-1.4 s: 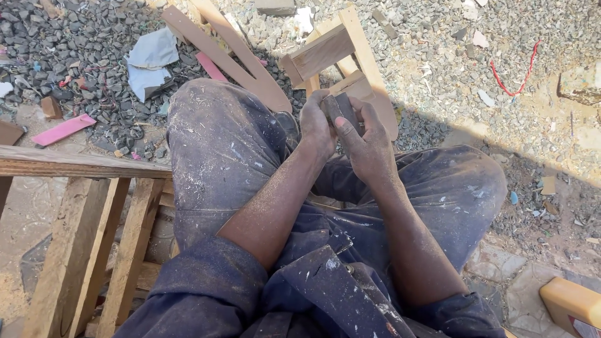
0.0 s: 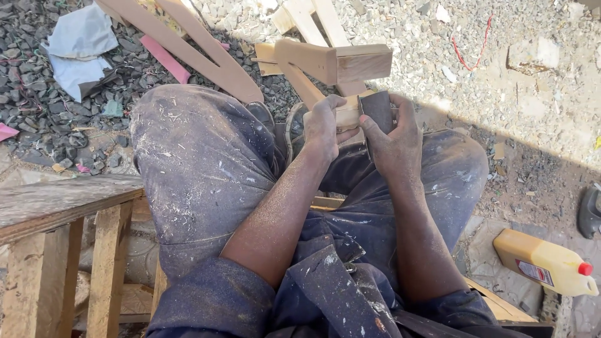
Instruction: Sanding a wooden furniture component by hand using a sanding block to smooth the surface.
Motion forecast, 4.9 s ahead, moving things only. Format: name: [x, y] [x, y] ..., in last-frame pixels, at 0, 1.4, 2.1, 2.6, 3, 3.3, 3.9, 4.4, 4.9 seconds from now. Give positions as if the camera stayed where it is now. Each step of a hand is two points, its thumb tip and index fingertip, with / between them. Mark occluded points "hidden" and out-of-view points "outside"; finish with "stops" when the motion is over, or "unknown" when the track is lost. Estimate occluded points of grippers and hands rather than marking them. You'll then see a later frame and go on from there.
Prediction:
wooden furniture component: [333, 75] [358, 89] [377, 99] [367, 77] [363, 75] [357, 78] [344, 98] [344, 87] [334, 88]
dark folded sandpaper block: [377, 113] [403, 139] [424, 170] [407, 141] [404, 131] [399, 135] [378, 132] [385, 126] [381, 124]
left hand: [342, 98]/[330, 108] [365, 118]/[345, 111] [378, 132]/[352, 117] [364, 106]/[337, 98] [360, 102]/[332, 97] [357, 107]/[333, 106] [347, 119]/[332, 122] [347, 107]/[333, 111] [335, 110]/[328, 115]
right hand: [363, 115]/[391, 94] [390, 151]/[407, 114] [409, 182]/[441, 138] [389, 150]/[423, 113] [387, 138]/[415, 103] [380, 146]/[415, 108] [365, 141]/[387, 113] [379, 132]/[389, 119] [361, 127]/[387, 112]

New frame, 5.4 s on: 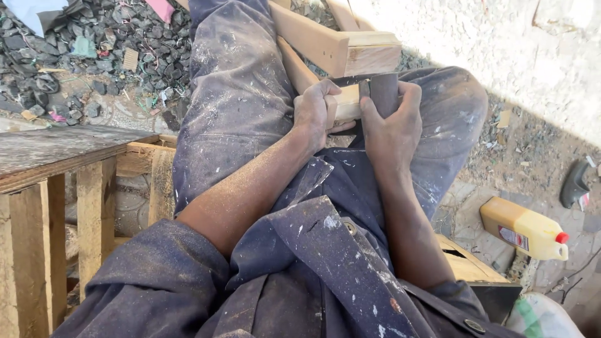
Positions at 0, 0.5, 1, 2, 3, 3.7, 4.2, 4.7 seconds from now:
dark folded sandpaper block: [380, 95] [380, 112] [375, 105] [376, 108] [374, 117] [369, 104] [378, 128] [388, 87]
left hand: [338, 88]/[332, 93] [336, 89]/[324, 95] [335, 92]/[325, 96] [338, 90]/[327, 93] [337, 93]/[328, 95] [332, 93]/[335, 97] [326, 88]/[331, 88] [323, 81]/[334, 77]
right hand: [367, 98]/[392, 89] [361, 114]/[385, 107] [360, 109]/[383, 100] [362, 112]/[393, 102] [361, 127]/[392, 109] [360, 112]/[387, 96] [365, 136]/[396, 118] [396, 72]/[390, 72]

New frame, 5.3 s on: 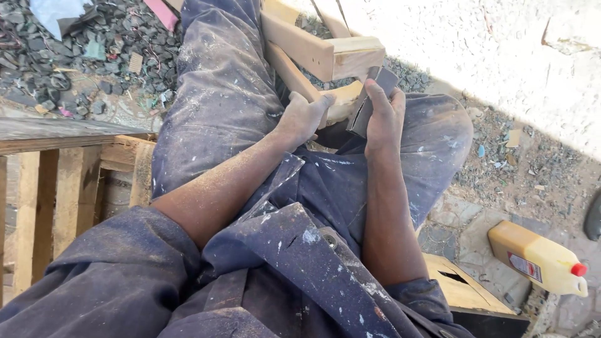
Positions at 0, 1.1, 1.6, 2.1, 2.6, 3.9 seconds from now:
wooden furniture component: [333, 68] [330, 77] [331, 80] [330, 74] [330, 78] [329, 86]
dark folded sandpaper block: [370, 99] [388, 113] [369, 101] [370, 105] [363, 97] [368, 110]
left hand: [331, 97]/[300, 100] [342, 119]/[330, 113] [342, 118]/[329, 115] [338, 127]/[337, 101] [340, 132]/[344, 97] [344, 128]/[334, 119]
right hand: [372, 81]/[378, 88] [367, 114]/[389, 98] [352, 109]/[374, 91] [360, 116]/[377, 99] [351, 107]/[369, 85] [358, 117]/[377, 100]

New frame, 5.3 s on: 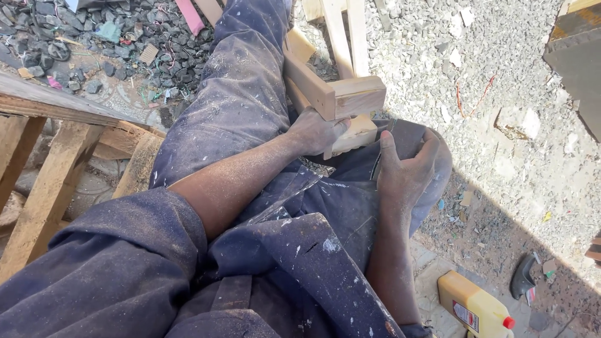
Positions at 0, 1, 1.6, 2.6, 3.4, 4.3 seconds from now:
dark folded sandpaper block: [402, 141] [403, 138] [383, 150] [382, 137] [379, 125] [370, 124]
left hand: [349, 114]/[340, 124] [342, 148]/[340, 134] [351, 149]/[347, 142] [359, 139]/[359, 124] [358, 134]/[361, 114] [340, 143]/[343, 123]
right hand: [388, 132]/[421, 129] [390, 125]/[415, 126] [369, 144]/[388, 141] [367, 138]/[387, 134] [367, 125]/[385, 122] [357, 124]/[378, 121]

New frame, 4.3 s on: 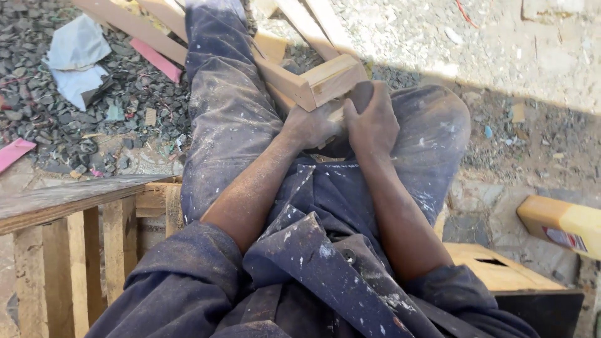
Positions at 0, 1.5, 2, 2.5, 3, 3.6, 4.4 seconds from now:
wooden furniture component: [319, 89] [295, 80] [283, 61] [320, 74] [351, 91] [338, 97] [287, 103]
dark folded sandpaper block: [361, 96] [355, 111] [366, 119] [375, 133] [410, 138] [414, 137] [384, 117]
left hand: [343, 127]/[341, 106] [319, 102]/[318, 78] [308, 78]/[313, 52] [349, 90]/[353, 58] [372, 103]/[386, 71] [356, 121]/[379, 88] [326, 167]/[330, 97]
right hand: [348, 103]/[368, 89] [377, 82]/[357, 101] [395, 98]/[366, 98] [408, 113]/[375, 108] [419, 135]/[414, 118] [400, 149]/[427, 94] [380, 114]/[376, 90]

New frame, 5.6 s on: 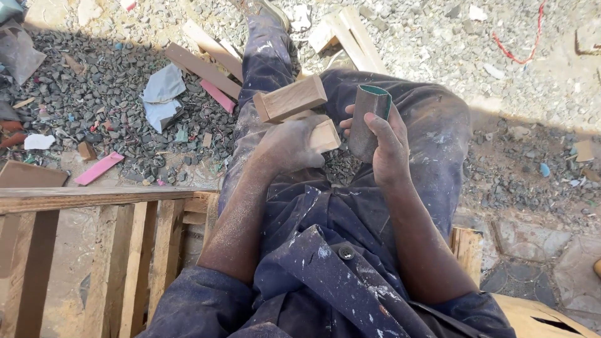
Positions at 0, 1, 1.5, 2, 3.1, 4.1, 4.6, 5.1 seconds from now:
wooden furniture component: [299, 115] [289, 104] [287, 108] [288, 109] [287, 106] [289, 111] [286, 108] [290, 101]
dark folded sandpaper block: [369, 120] [329, 106] [320, 110] [320, 115] [325, 115] [320, 118] [330, 108] [338, 117]
left hand: [321, 161]/[324, 130] [309, 142]/[305, 118] [307, 144]/[300, 126] [308, 144]/[299, 126] [308, 139]/[302, 123] [309, 147]/[300, 131] [308, 140]/[300, 126] [306, 125]/[301, 114]
right hand: [368, 111]/[359, 103] [333, 112]/[322, 101] [333, 110]/[314, 107] [327, 109]/[311, 111] [329, 117]/[317, 107] [330, 117]/[315, 112] [346, 113]/[328, 108] [336, 105]/[335, 116]

